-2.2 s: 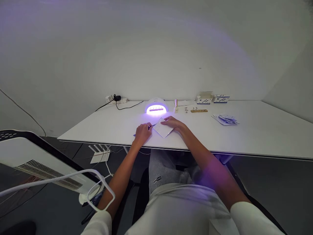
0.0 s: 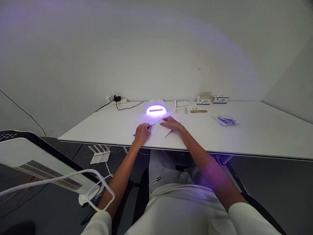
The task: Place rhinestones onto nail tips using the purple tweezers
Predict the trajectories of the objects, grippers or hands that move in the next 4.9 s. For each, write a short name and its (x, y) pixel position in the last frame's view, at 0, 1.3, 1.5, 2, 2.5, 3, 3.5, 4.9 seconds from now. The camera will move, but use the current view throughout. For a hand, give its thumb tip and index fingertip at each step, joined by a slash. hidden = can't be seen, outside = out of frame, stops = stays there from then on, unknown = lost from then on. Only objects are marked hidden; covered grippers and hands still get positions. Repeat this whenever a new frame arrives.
purple tweezers: (145, 130) (145, 130) (145, 129) (146, 128) (146, 128) (156, 128) (160, 131) (159, 131)
nail tip on small metal stand: hidden hidden hidden (180, 124) (179, 124) (174, 126) stops
left hand: (151, 127)/(152, 125) (151, 128)/(151, 127) (151, 126)/(152, 126) (153, 124)/(153, 125) (153, 124)/(153, 125) (163, 124)/(163, 125) (168, 128)/(168, 128) (165, 128)/(166, 129)
right hand: (160, 124)/(159, 124) (160, 124)/(159, 124) (161, 124)/(159, 123) (182, 114)/(177, 111) (178, 125)/(178, 123) (172, 126)/(173, 125) (173, 127)/(174, 127) (173, 128)/(174, 128)

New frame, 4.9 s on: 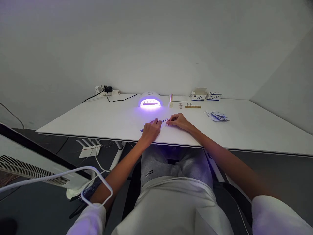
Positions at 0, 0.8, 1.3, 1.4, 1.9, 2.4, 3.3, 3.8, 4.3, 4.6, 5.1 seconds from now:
purple tweezers: (153, 125) (155, 124) (155, 124) (155, 124) (151, 117) (155, 119) stops
left hand: (159, 123)/(160, 124) (162, 123)/(162, 120) (161, 122)/(162, 120) (161, 122)/(162, 120) (154, 113)/(153, 115) (157, 115)/(154, 116) (158, 114)/(155, 115) (159, 115)/(156, 116) (158, 114)/(155, 115) (158, 115)/(155, 115) (156, 113)/(153, 115)

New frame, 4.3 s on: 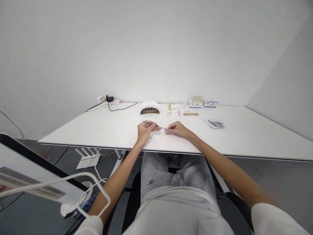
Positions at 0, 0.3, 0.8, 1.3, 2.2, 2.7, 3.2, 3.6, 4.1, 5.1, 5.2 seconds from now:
purple tweezers: (155, 126) (155, 126) (153, 125) (153, 126) (151, 132) stops
wooden holder with five nail tips: (150, 112) (150, 112) (150, 112) (150, 112) (150, 112) (150, 112) (147, 113) (146, 115) (134, 120) (127, 122) (127, 122)
left hand: (157, 123)/(154, 123) (157, 123)/(155, 123) (155, 121)/(152, 123) (155, 122)/(152, 123) (152, 125)/(148, 121) (152, 126)/(147, 122) (151, 126)/(148, 123) (152, 126)/(148, 123) (149, 127)/(146, 123) (152, 127)/(150, 124) (153, 127)/(152, 125)
right hand: (166, 132)/(167, 132) (166, 132)/(166, 132) (168, 128)/(168, 127) (169, 131)/(170, 129) (170, 116)/(163, 118) (152, 117)/(150, 117) (149, 119)/(148, 118) (149, 122)/(149, 123) (142, 119)/(138, 122) (164, 120)/(160, 119) (175, 125)/(171, 124)

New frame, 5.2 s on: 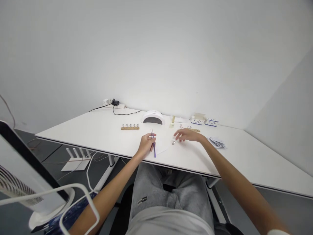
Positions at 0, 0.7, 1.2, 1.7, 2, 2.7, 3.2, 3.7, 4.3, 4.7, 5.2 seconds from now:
purple tweezers: (154, 144) (155, 146) (155, 147) (153, 144) (152, 141) (145, 138) (143, 138) (143, 140) stops
white rhinestone sheet: (160, 147) (160, 147) (160, 147) (160, 147) (160, 147) (157, 141) (157, 136) (156, 141) stops
nail tip on small metal stand: (173, 142) (173, 140) (175, 139) (178, 139) stops
left hand: (156, 138)/(156, 135) (160, 141)/(161, 140) (160, 141)/(161, 140) (158, 138)/(159, 137) (155, 134)/(156, 133) (149, 137)/(150, 136) (148, 137)/(149, 137) (150, 138)/(149, 138) stops
right hand: (178, 139)/(174, 137) (173, 142)/(173, 141) (174, 140)/(175, 139) (179, 135)/(178, 131) (159, 148)/(159, 140) (160, 137)/(160, 134) (160, 132)/(160, 132) (157, 136)/(156, 136) stops

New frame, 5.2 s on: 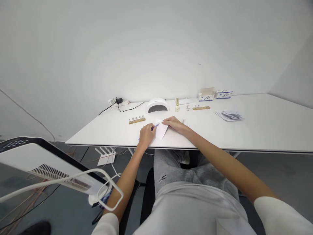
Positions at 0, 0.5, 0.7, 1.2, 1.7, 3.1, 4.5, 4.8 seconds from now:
right hand: (162, 123)/(161, 124) (162, 123)/(161, 124) (162, 123)/(161, 124) (162, 123)/(161, 124) (162, 124)/(160, 125) (162, 123)/(161, 123) (179, 111)/(173, 109) (188, 123)/(182, 118)

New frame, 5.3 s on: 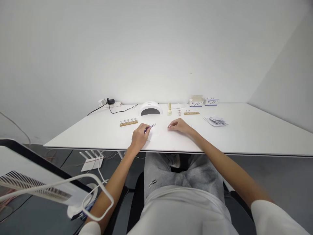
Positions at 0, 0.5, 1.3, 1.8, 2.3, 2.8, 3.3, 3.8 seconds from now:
purple tweezers: (146, 131) (150, 134) (152, 134) (151, 135) (152, 133) stops
left hand: (150, 128)/(151, 128) (158, 131)/(158, 131) (158, 133)/(159, 132) (158, 133)/(159, 132) (159, 133)/(160, 131) stops

